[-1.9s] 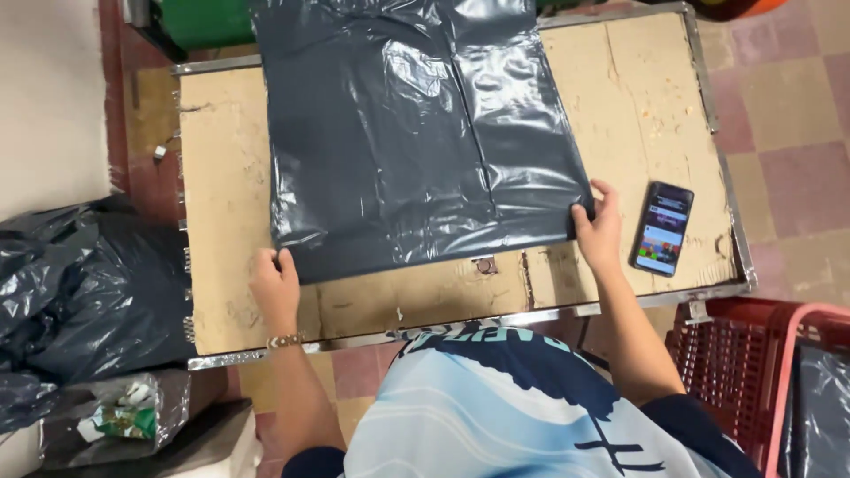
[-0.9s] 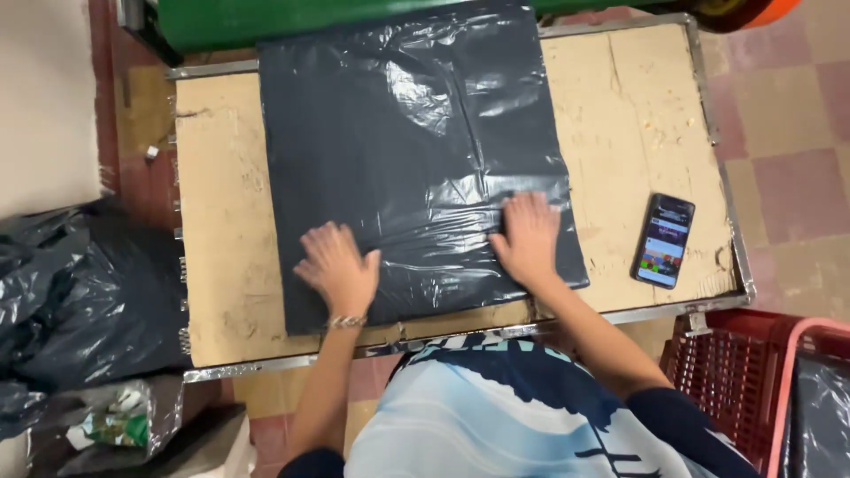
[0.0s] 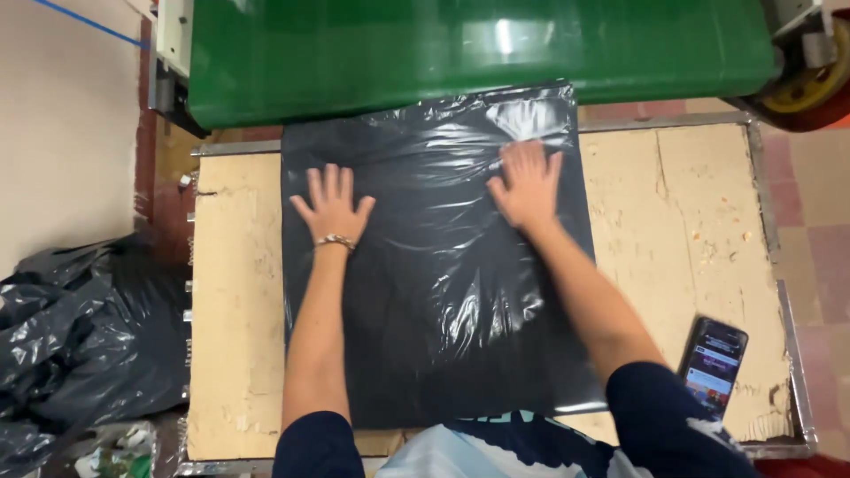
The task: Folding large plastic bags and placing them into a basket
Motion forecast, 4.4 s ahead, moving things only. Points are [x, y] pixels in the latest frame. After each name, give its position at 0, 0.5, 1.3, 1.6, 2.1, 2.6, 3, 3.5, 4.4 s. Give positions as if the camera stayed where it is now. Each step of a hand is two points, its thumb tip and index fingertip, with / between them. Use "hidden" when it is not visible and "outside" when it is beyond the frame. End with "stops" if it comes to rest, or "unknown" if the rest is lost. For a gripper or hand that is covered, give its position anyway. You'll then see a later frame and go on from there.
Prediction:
large black plastic bag: [436, 259] [438, 254] [442, 300] [442, 305] [453, 301] [442, 340] [445, 332] [440, 339] [450, 322]
left hand: [371, 202]/[349, 172] [414, 219]/[408, 188] [267, 253]/[271, 226] [397, 242]/[393, 208] [317, 216]/[312, 206] [265, 335]/[270, 343] [290, 394]/[294, 395] [436, 388]/[427, 355] [358, 351]/[317, 312]
right hand: [495, 177]/[507, 147] [541, 130]/[556, 108] [592, 229]/[576, 226] [483, 238]/[484, 200] [560, 190]/[567, 185] [617, 299]/[617, 296] [596, 375]/[597, 374] [447, 387]/[449, 344] [537, 300]/[570, 265]

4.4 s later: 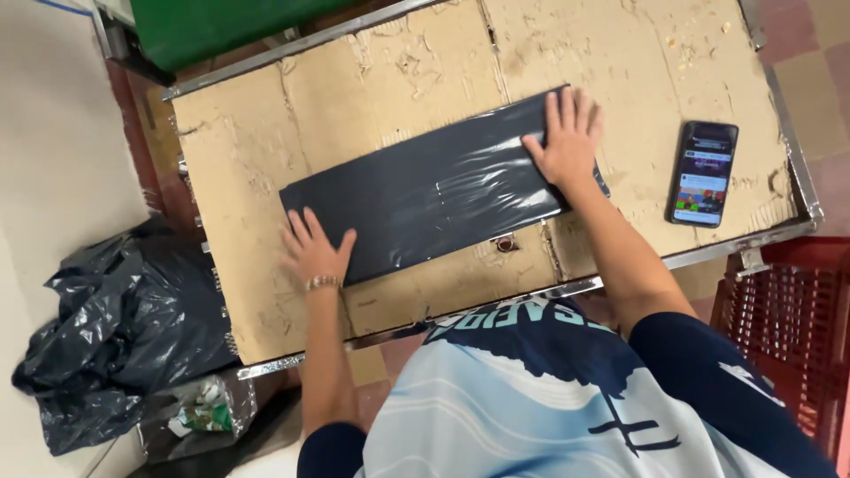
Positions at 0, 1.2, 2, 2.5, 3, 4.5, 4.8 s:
large black plastic bag: [438, 186] [508, 182] [781, 306] outside outside outside hidden
left hand: [361, 236]/[315, 210] [422, 198]/[420, 208] [616, 267]/[616, 256] outside [834, 407]/[826, 402] [531, 354]/[516, 363] [449, 343]/[440, 354]
right hand: [515, 141]/[540, 96] [529, 242]/[526, 239] [747, 326]/[833, 262] outside outside [589, 301]/[581, 281] [521, 199]/[523, 169]

